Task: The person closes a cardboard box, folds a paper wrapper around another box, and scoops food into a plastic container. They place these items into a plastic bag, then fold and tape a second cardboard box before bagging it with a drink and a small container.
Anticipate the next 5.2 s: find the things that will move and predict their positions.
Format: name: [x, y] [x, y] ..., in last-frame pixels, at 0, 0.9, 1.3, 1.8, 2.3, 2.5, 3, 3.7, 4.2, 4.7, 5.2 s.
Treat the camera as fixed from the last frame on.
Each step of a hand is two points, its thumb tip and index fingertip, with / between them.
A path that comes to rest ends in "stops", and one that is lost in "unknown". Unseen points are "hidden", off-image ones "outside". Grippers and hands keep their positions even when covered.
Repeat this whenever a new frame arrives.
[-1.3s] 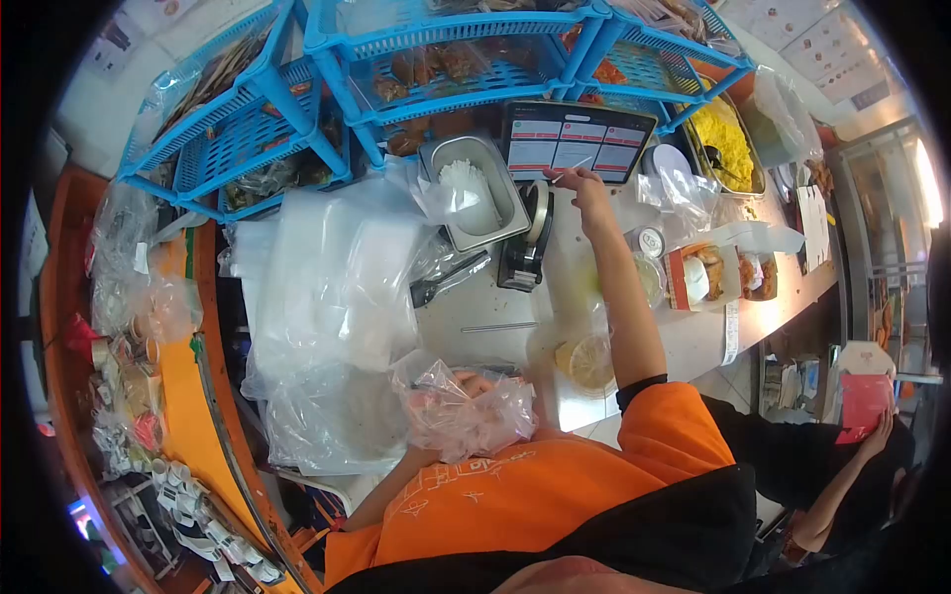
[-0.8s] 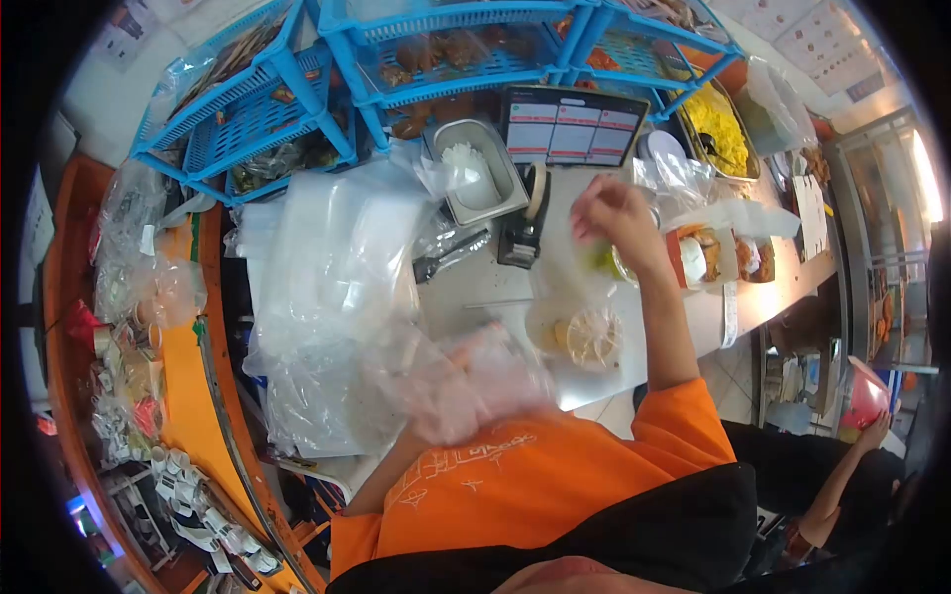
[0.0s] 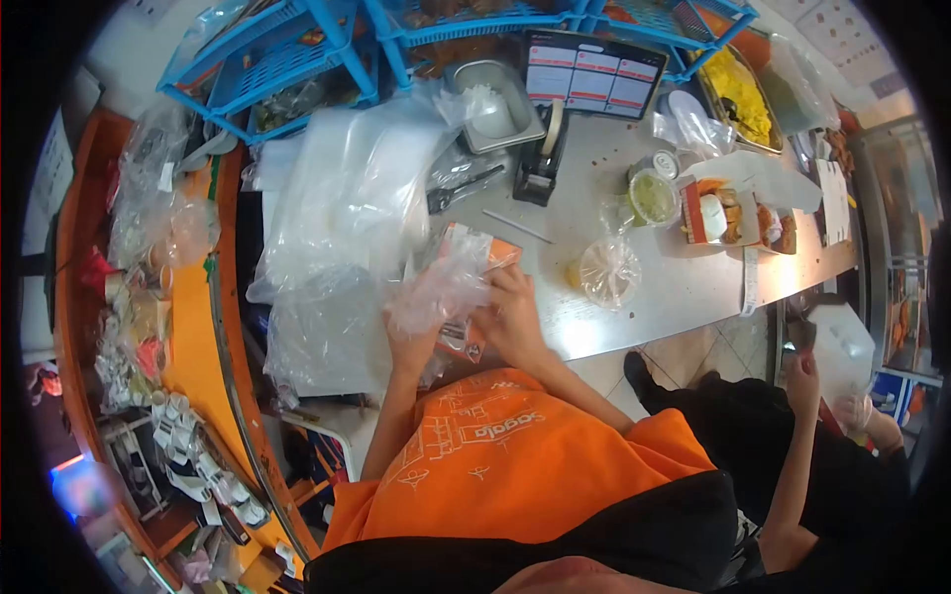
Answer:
orange cardboard box in clear plastic bag: [464, 290] [454, 302] [451, 300] [455, 297] [456, 310] [452, 322] [477, 319] [458, 313] [453, 282] [438, 274] [448, 296]
yellow drink cup in clear plastic bag: [605, 273] [605, 273] [605, 273] [605, 273] [605, 273] [605, 273] [605, 273] [562, 267] [562, 305] [538, 314] [545, 306]
left hand: [447, 300]/[441, 281] [450, 307]/[449, 283] [454, 298]/[450, 283] [459, 283]/[447, 263] [355, 300]/[330, 227] [407, 323]/[373, 217] [487, 311]/[478, 241] [581, 281]/[579, 222] [585, 317]/[603, 254] [490, 309]/[547, 231] [518, 278]/[534, 194]
right hand: [471, 303]/[476, 299] [468, 295]/[468, 266] [468, 296]/[466, 267] [453, 330]/[449, 326] [489, 286]/[494, 278] [481, 331]/[478, 259] [486, 366]/[460, 284] [609, 269]/[608, 267] [607, 296]/[596, 290] [492, 104]/[496, 97] [582, 137]/[586, 139]

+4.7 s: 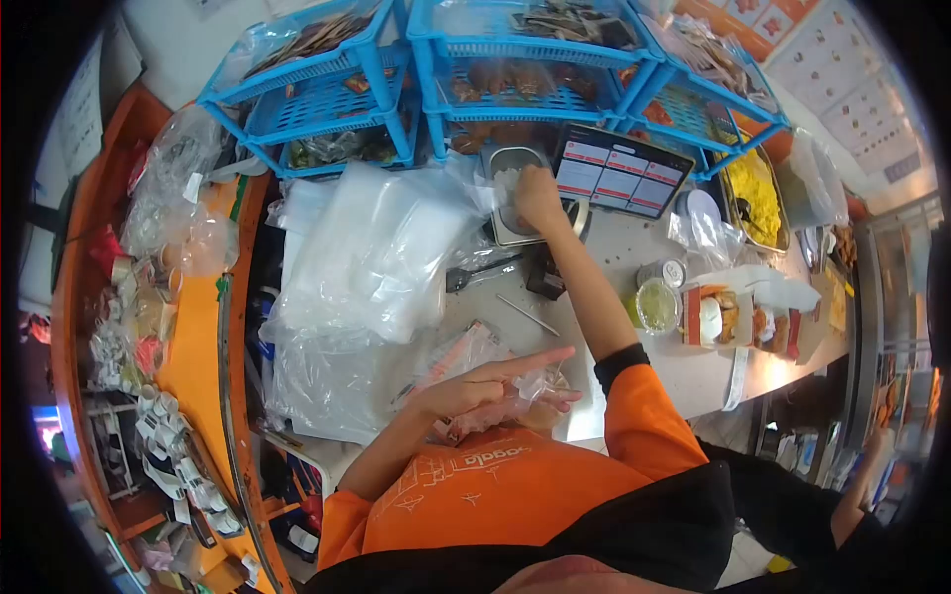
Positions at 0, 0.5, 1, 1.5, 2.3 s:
orange cardboard box in clear plastic bag: [453, 368] [459, 386] [464, 399] [457, 406] [443, 408]
left hand: [496, 407]/[556, 341] [523, 380]/[550, 303] [530, 395]/[539, 295] [526, 407]/[561, 331] [538, 398]/[541, 386]
right hand: [520, 188]/[526, 181] [604, 262]/[607, 263] [594, 400]/[594, 398] [550, 414]/[569, 410] [563, 397]/[587, 378]

